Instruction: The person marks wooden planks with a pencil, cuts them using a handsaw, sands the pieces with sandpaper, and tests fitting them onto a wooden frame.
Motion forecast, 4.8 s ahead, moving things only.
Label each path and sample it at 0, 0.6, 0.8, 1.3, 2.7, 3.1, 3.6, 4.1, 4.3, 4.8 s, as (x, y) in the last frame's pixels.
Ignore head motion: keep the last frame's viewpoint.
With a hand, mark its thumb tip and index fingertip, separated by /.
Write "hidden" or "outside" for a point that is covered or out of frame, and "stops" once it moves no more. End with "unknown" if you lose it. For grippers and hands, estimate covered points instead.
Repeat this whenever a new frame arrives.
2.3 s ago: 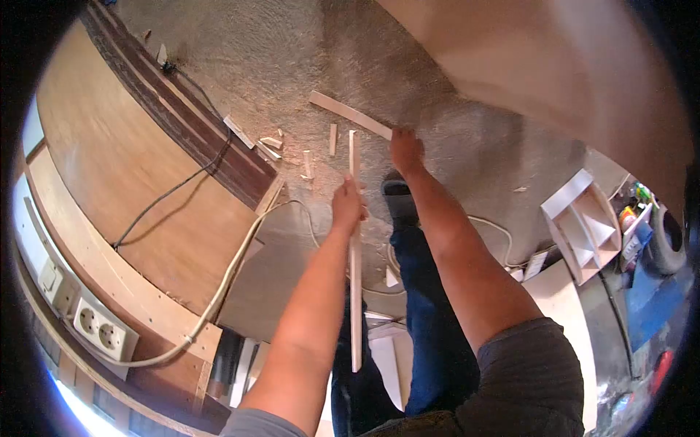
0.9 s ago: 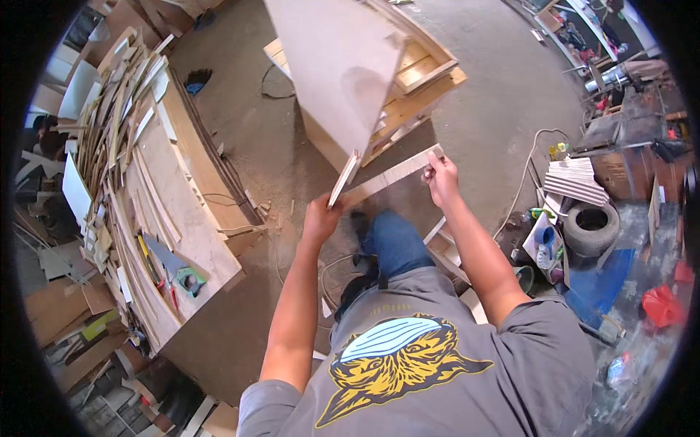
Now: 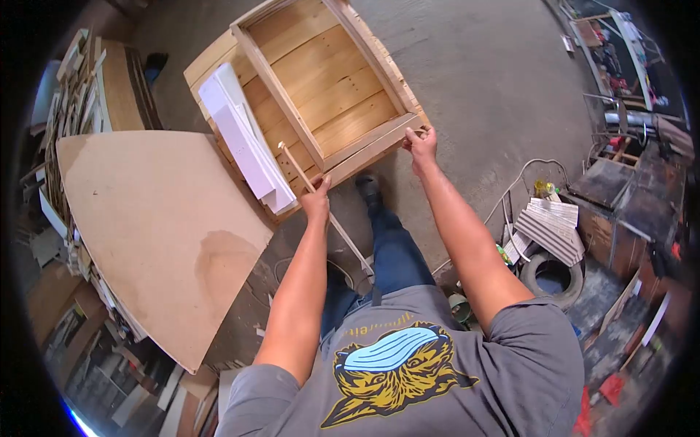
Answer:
long narrow wooden strip: (325, 211) (325, 202) (325, 201) (328, 203) (301, 245) (259, 314) (203, 376) (167, 374) (152, 372) (148, 363)
short flat wooden strip: (372, 152) (369, 143) (369, 141) (368, 139) (357, 184) (296, 279) (206, 343) (164, 343) (153, 343) (138, 318)
left hand: (329, 177)/(320, 175) (324, 173)/(317, 168) (323, 172)/(316, 167) (326, 171)/(320, 167) (309, 235)/(305, 228) (263, 316)/(261, 312) (187, 368)/(185, 366) (152, 367)/(153, 364) (143, 368)/(149, 366) (143, 362)/(151, 361)
right hand: (407, 128)/(416, 125) (403, 124)/(417, 118) (402, 123)/(416, 116) (401, 122)/(416, 110) (398, 147)/(398, 141) (328, 258)/(330, 251) (216, 352)/(217, 349) (164, 349)/(163, 342) (153, 346)/(154, 339) (144, 337)/(149, 334)

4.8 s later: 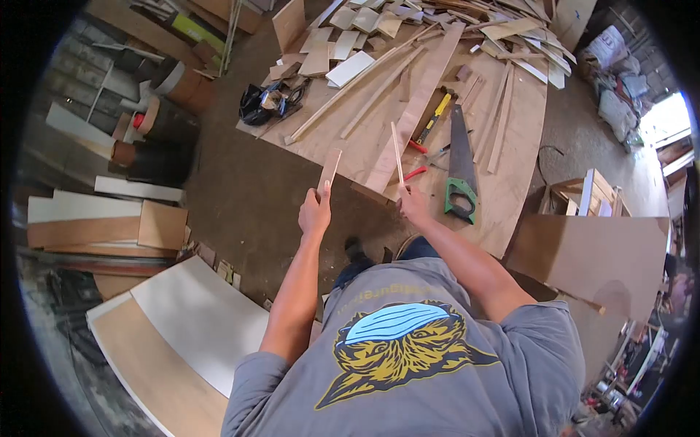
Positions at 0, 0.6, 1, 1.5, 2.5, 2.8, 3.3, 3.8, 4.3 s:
long narrow wooden strip: (322, 197) (333, 145) (345, 124) (351, 119) (374, 117) (388, 119) (434, 115) (449, 114) (449, 116)
short flat wooden strip: (398, 158) (364, 128) stops
bunch of short thin wooden sticks: (471, 93) (471, 93) (471, 93) (471, 93) (471, 93) (473, 87) (484, 91) (472, 85) (514, 98)
long wide pinkish plywood plank: (419, 104) (419, 104) (410, 92) stops
left hand: (328, 186)/(319, 199) (341, 142)/(329, 155) (350, 121)/(340, 134) (353, 116)/(347, 128) (376, 115)/(372, 127) (390, 115)/(387, 128) (437, 112)/(428, 124) (453, 112)/(441, 122) (453, 113)/(441, 124)
right hand: (400, 186)/(400, 193) (395, 150)/(404, 148) (386, 141)/(390, 134) (397, 135)/(406, 131) (463, 103)/(474, 110) (464, 93)/(475, 99) (474, 93)/(484, 95) (469, 92)/(475, 95) (515, 94)/(518, 99)

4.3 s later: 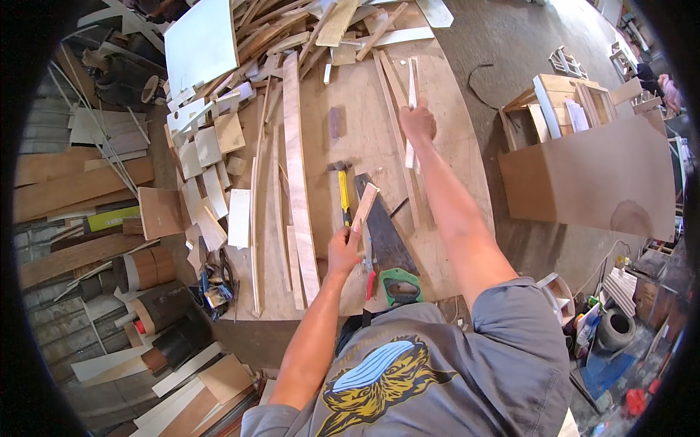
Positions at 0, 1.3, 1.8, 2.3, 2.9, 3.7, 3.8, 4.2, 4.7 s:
long narrow wooden strip: (355, 227) (279, 292) (237, 334) (195, 365) (214, 365) (185, 383) (169, 394) (182, 356) (170, 401)
small folded sandpaper: (327, 260) (327, 260) (326, 264) (318, 268) (191, 373) (209, 351) (215, 361) (225, 325) (187, 348)
bunch of short thin wooden sticks: (411, 113) (425, 137) stops
left hand: (357, 226)/(354, 239) (269, 259)/(277, 267) (222, 319)/(231, 323) (172, 355)/(194, 363) (198, 356)/(220, 368) (168, 379)/(178, 374) (156, 393)/(168, 390) (153, 401)/(149, 376) (134, 395)/(131, 380)
right hand: (409, 109)/(416, 109) (343, 277)/(344, 268) (327, 269)/(331, 261) (321, 279)/(324, 271) (186, 376)/(185, 380) (202, 361)/(202, 348) (207, 369)/(203, 358) (220, 334)/(222, 333) (193, 363)/(189, 351)

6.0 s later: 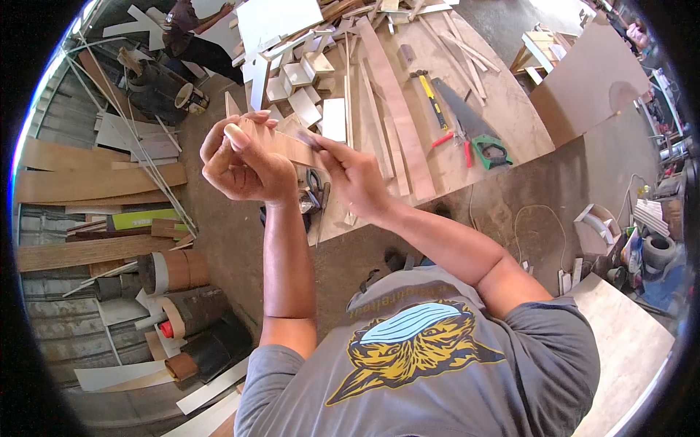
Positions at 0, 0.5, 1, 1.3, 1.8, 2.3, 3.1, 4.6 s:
long narrow wooden strip: (287, 147) (288, 166) (297, 162) (280, 161) (298, 169) (308, 174) (301, 179) (290, 170)
small folded sandpaper: (310, 140) (321, 162) (281, 147) (294, 150) (343, 174) (376, 180) (357, 179) (369, 172)
left hand: (232, 132)/(227, 142) (223, 156)/(228, 141) (218, 165)/(256, 157) (213, 167)/(250, 153) (191, 176)/(227, 171) (175, 195)/(206, 192) (171, 203)/(200, 200) (179, 171)/(208, 164)
right hand: (327, 156)/(320, 138) (327, 171)/(319, 159) (312, 167)/(301, 153) (308, 164)/(296, 151) (348, 177)/(340, 172) (379, 183)/(376, 180) (360, 184)/(356, 179) (372, 173)/(369, 167)

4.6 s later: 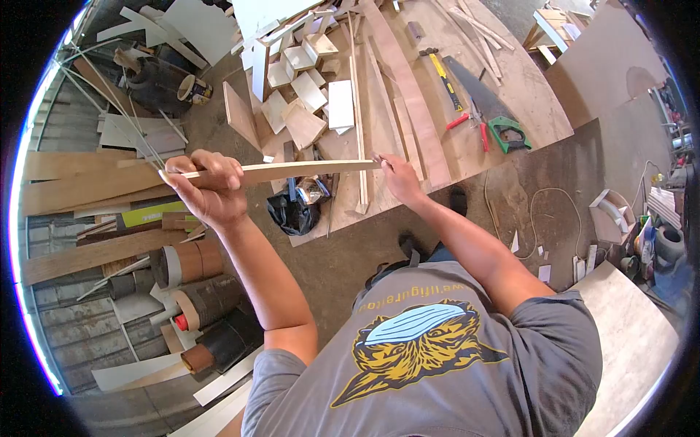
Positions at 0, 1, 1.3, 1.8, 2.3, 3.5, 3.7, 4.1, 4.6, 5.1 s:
long narrow wooden strip: (287, 170) (295, 183) (297, 177) (292, 173) (287, 180) (299, 181) (297, 177) (296, 169) (287, 171) (279, 177)
small folded sandpaper: (380, 160) (328, 170) (342, 163) (337, 157) (351, 155) (370, 157) (363, 155) (376, 156) (381, 156) (314, 162)
left hand: (163, 184)/(194, 172) (177, 195)/(215, 203) (179, 179)/(201, 180) (178, 220)/(212, 161) (178, 237)/(212, 180) (176, 226)/(209, 178) (172, 221)/(206, 179) (167, 217)/(200, 178) (163, 218)/(189, 183) (166, 221)/(201, 200)
right hand: (382, 160)/(379, 154) (339, 181)/(332, 163) (353, 170)/(345, 154) (345, 165)/(339, 149) (349, 165)/(340, 151) (369, 163)/(365, 153) (368, 164)/(363, 156) (375, 158)/(370, 148) (385, 160)/(383, 152) (327, 174)/(317, 164)

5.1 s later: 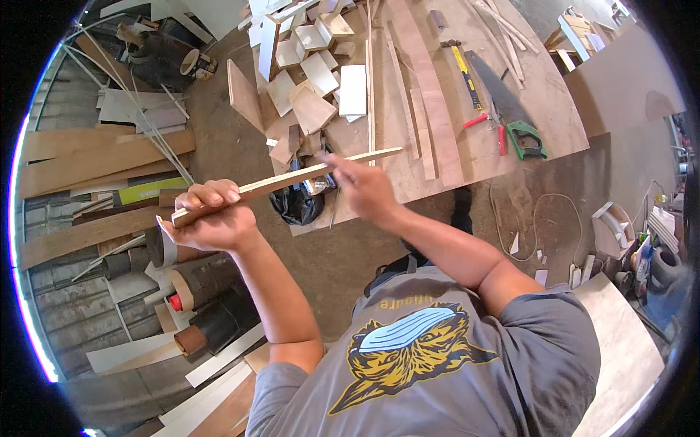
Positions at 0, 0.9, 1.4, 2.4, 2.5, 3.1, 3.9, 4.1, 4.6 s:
long narrow wooden strip: (287, 179) (300, 196) (313, 186) (270, 210) (267, 212) (294, 189) (307, 163) (300, 166) (297, 167)
small folded sandpaper: (325, 158) (315, 187) (388, 159) (239, 205) (169, 228) (357, 161) (379, 151) (398, 150) (402, 148)
left hand: (158, 227)/(197, 206) (163, 238)/(215, 229) (161, 231)/(208, 227) (172, 233)/(154, 180) (174, 236)/(148, 186) (167, 214)/(177, 157) (155, 196)/(187, 153) (154, 197)/(181, 165) (156, 203)/(183, 190)
right hand: (339, 172)/(328, 160) (342, 197)/(325, 182) (394, 168)/(389, 157) (256, 223)/(243, 193) (223, 257)/(203, 226) (364, 169)/(354, 156) (387, 161)/(381, 152) (400, 156)/(396, 147) (400, 159)/(394, 148)

